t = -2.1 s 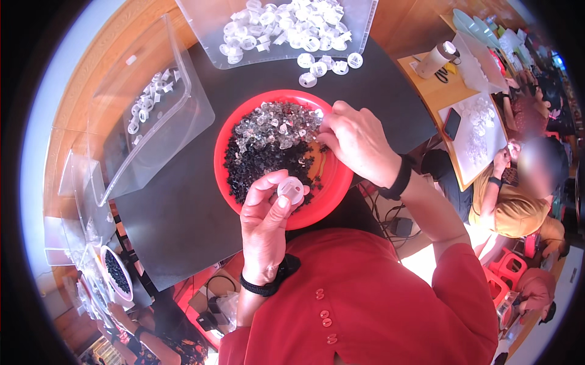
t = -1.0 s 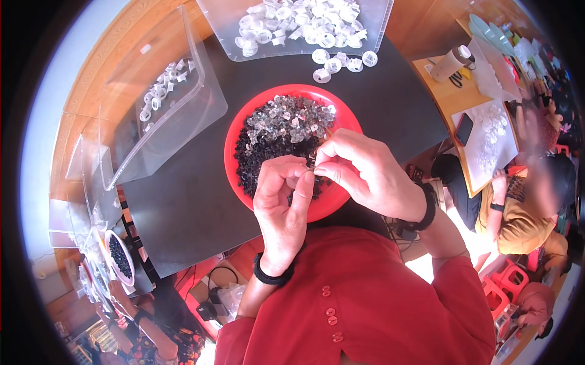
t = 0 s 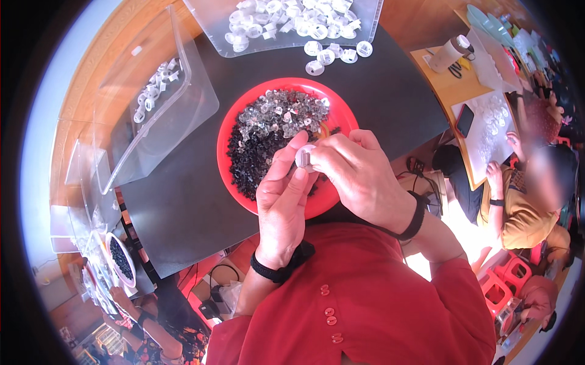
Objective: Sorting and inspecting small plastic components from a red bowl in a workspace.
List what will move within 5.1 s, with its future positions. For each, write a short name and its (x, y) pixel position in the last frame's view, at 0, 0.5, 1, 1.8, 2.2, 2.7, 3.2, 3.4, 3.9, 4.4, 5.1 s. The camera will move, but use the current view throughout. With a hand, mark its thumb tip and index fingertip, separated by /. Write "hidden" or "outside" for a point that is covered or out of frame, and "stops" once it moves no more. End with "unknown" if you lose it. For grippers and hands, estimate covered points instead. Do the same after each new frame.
white plastic cap: (305, 157) (306, 157) (298, 160) (295, 154) (298, 157) (293, 156) (275, 166) (277, 171) (285, 174) (314, 179) (309, 178)
small metal clip: (304, 159) (305, 159) (299, 160) hidden hidden hidden (276, 166) (278, 172) (285, 177) hidden hidden
small black plastic insert: hidden hidden hidden hidden hidden hidden (335, 132) (335, 132) (326, 147) (314, 166) (309, 175)
left hand: (303, 170)/(300, 137) (299, 167)/(300, 135) (293, 167)/(297, 142) (286, 166)/(289, 134) (291, 164)/(296, 139) (287, 166)/(290, 140) (270, 167)/(272, 147) (268, 173)/(271, 151) (277, 179)/(284, 157) (301, 173)/(312, 165) (300, 181)/(303, 173)
right hand: (326, 170)/(312, 155) (317, 156)/(318, 148) (310, 159)/(311, 150) (307, 163)/(308, 156) (307, 171)/(313, 159) (301, 163)/(309, 154) (345, 129)/(347, 123) (350, 138)/(350, 137) (343, 138)/(341, 139) (325, 153)/(320, 154) (324, 170)/(321, 164)

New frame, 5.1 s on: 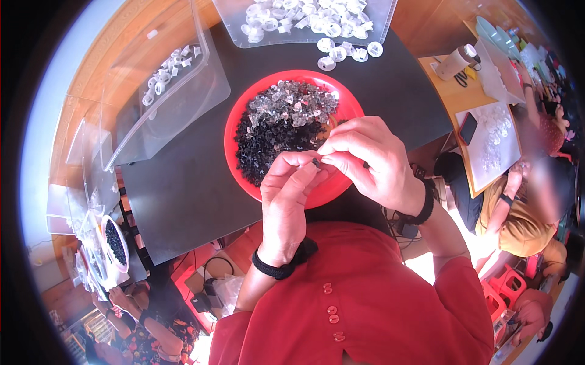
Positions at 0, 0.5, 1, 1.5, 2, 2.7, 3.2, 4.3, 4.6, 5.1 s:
white plastic cap: (316, 167) (313, 167) (315, 153) (316, 162) (307, 164) (157, 59) hidden hidden hidden hidden
white plastic cap: (326, 63) (326, 63) (326, 63) (326, 63) (326, 63) (326, 63) (326, 63) (310, 148) (277, 165) (285, 177)
left hand: (307, 167)/(311, 159) (301, 164)/(312, 152) (306, 163)/(316, 139) (320, 176)/(313, 146) (311, 181)/(305, 148) (236, 321)/(350, 243) outside (300, 154)/(307, 128) (269, 163)/(290, 159) (279, 169)/(299, 168)
right hand: (332, 157)/(330, 150) (331, 160)/(333, 157) (330, 166)/(332, 155) (329, 172)/(332, 163) (322, 174)/(319, 165) (204, 21)/(209, 23) (349, 47)/(345, 41) (319, 139)/(310, 153) (357, 103)/(357, 97) (343, 132)/(342, 130)

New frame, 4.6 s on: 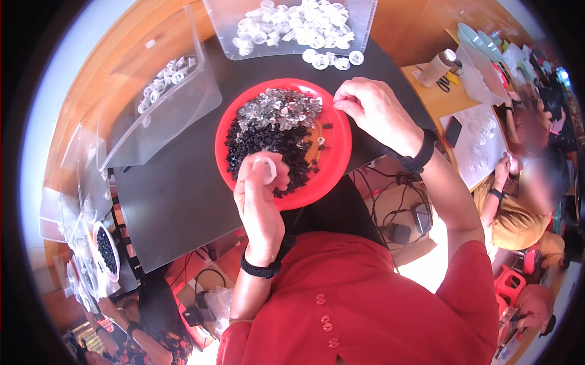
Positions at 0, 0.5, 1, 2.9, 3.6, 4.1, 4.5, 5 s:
white plastic cap: (265, 170) (273, 181) (287, 175) (285, 140) (273, 145) (256, 150) (273, 155) (286, 161)
small metal clip: hidden hidden (302, 152) (285, 136) (274, 142) (256, 147) hidden hidden
small black plastic insert: hidden hidden hidden hidden hidden (326, 128) (321, 131) (312, 137)
left hand: (257, 163)/(277, 160) (267, 169)/(286, 168) (297, 163)/(294, 153) (276, 138)/(280, 114) (265, 146)/(268, 122) (250, 148)/(253, 126) (279, 150)/(279, 135) (295, 149)/(302, 150)
right hand: (339, 107)/(339, 102) (328, 136)/(326, 135) (308, 152)/(305, 156) (293, 135)/(290, 133) (312, 122)/(312, 117) (338, 125)/(339, 124) (332, 131)/(334, 127) (315, 150)/(316, 145)

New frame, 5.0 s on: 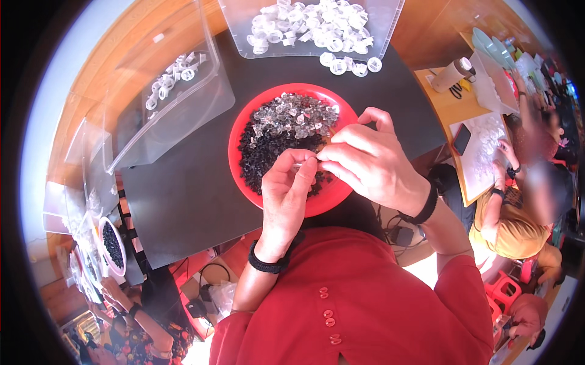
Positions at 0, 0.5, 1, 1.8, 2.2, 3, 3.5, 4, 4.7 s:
white plastic cap: (300, 167) (308, 160) (317, 152) (312, 153) (311, 155) (290, 154) (281, 147) (210, 72) hidden
small black plastic insert: (328, 147) (318, 156) (316, 155) hidden hidden (289, 154) hidden hidden hidden
left hand: (311, 160)/(318, 160) (302, 159)/(314, 153) (303, 156)/(314, 135) (310, 163)/(309, 139) (309, 168)/(312, 144) (274, 158)/(288, 132) (275, 158)/(277, 134) (274, 158)/(286, 132) (279, 165)/(292, 150)
right hand: (332, 162)/(333, 159) (332, 162)/(338, 161) (331, 160)/(338, 156) (325, 164)/(328, 155) (322, 168)/(323, 161) (301, 155)/(300, 150) (291, 158)/(291, 151) (238, 68)/(245, 68) (342, 60)/(339, 58)

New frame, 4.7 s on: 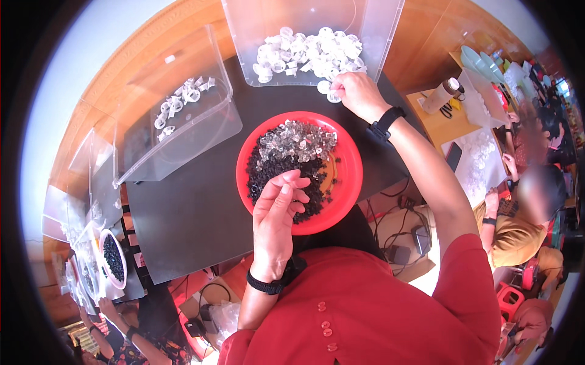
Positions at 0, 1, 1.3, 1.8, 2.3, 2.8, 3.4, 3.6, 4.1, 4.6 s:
white plastic cap: (335, 95) (289, 185) (288, 186) (303, 190) (293, 195) (300, 188) (312, 182) (309, 183) (315, 178) (306, 177)
small metal clip: hidden hidden hidden (324, 172) (310, 175) (314, 167) (313, 178) (313, 181) (318, 178) (309, 178)
left hand: (284, 185)/(296, 172) (282, 182)/(289, 164) (282, 182)/(291, 169) (311, 182)/(317, 178) (306, 185)/(304, 181) (288, 178)/(306, 167) (299, 179)/(306, 161) (294, 179)/(305, 169) (311, 180)/(314, 159) (301, 179)/(303, 160)
right hand: (339, 89)/(336, 87) (338, 150)/(335, 148) (334, 154)/(333, 153) (327, 169)/(325, 168) (322, 180)/(323, 178) (322, 174)/(325, 168) (325, 185)/(326, 183) (326, 187)/(324, 183) (328, 176)/(329, 172) (332, 170)/(332, 166)

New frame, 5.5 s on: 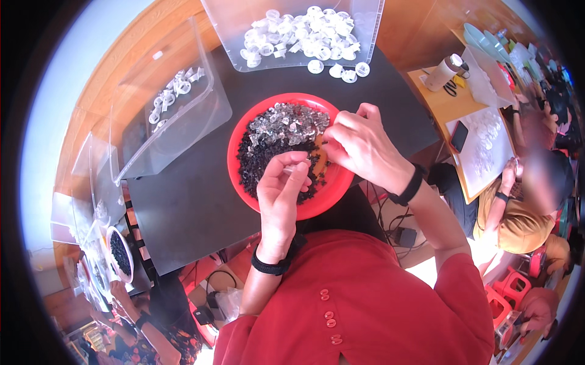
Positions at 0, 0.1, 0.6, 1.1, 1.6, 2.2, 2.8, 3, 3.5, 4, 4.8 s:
white plastic cap: (291, 170) (297, 168) (298, 165) (300, 162) (302, 158) (305, 165) (299, 164) (292, 165) (221, 115) hidden hidden
white plastic cap: (315, 67) (315, 67) (315, 67) (315, 67) (315, 67) (315, 67) (315, 67) (315, 67) (315, 67) (315, 67) (322, 166)
small black plastic insert: hidden (317, 154) (311, 165) (312, 157) (304, 161) hidden hidden hidden hidden hidden hidden
left hand: (300, 165)/(305, 156) (306, 164)/(311, 155) (303, 166)/(312, 166) (283, 159)/(300, 138) (294, 165)/(300, 142) (307, 172)/(302, 145) (306, 174)/(300, 146) (299, 174)/(295, 146) (280, 179)/(266, 143) (280, 178)/(285, 163) (301, 172)/(302, 163)
right hand: (332, 148)/(333, 141) (327, 156)/(329, 150) (325, 171)/(322, 164) (323, 160)/(325, 154) (316, 164)/(317, 157) (317, 167)/(319, 159) (311, 168)/(311, 161) (304, 167)/(302, 160) (234, 105)/(237, 104) (323, 58)/(319, 56) (318, 151)/(298, 137)

